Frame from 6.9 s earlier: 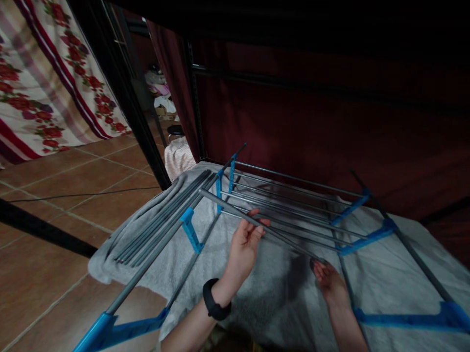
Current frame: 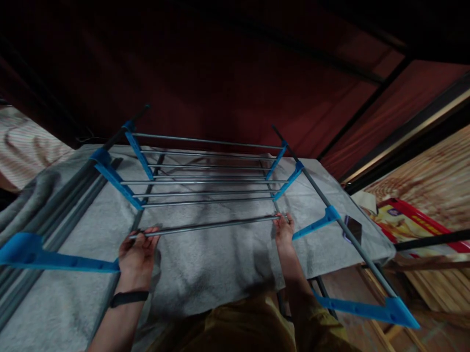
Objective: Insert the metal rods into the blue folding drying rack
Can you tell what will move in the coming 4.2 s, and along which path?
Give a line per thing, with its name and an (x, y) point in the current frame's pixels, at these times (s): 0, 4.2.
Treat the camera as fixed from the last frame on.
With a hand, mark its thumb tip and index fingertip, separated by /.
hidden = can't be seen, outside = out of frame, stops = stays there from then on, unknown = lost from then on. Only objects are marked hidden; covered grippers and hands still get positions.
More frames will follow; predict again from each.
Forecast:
gray metal rod: (213, 225) (225, 218)
left hand: (147, 234)/(138, 233) (144, 221)/(136, 217)

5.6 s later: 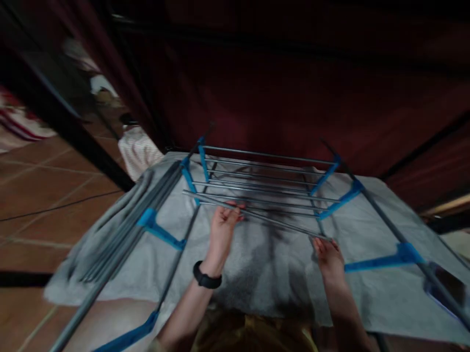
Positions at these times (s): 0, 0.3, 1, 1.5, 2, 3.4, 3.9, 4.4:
gray metal rod: (257, 216) (231, 203) (294, 173) (285, 223) (271, 227) (273, 241) (269, 244) (268, 236)
left hand: (241, 209)/(234, 206) (250, 211)/(245, 208) (244, 221)/(251, 217) (245, 232)/(251, 224) (235, 233)/(243, 226) unknown
right hand: (322, 241)/(330, 242) (295, 244)/(298, 241) (280, 231)/(279, 227) (306, 227)/(307, 218) (309, 226)/(311, 225) (342, 208)/(353, 206) (346, 212)/(351, 209) (347, 214)/(353, 212)

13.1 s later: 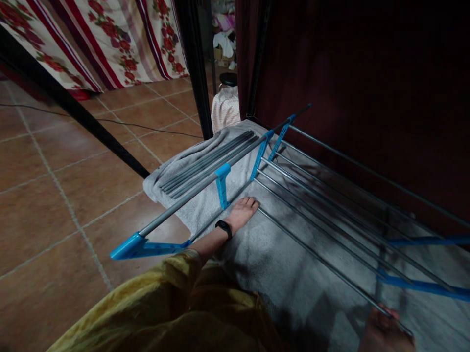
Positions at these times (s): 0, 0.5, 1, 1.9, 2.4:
gray metal rod: (319, 259) (318, 254) (308, 244) (306, 233) (294, 228)
left hand: (252, 208)/(256, 208) (252, 208)/(257, 207) (251, 207)/(256, 202) (254, 205)/(260, 197) unknown

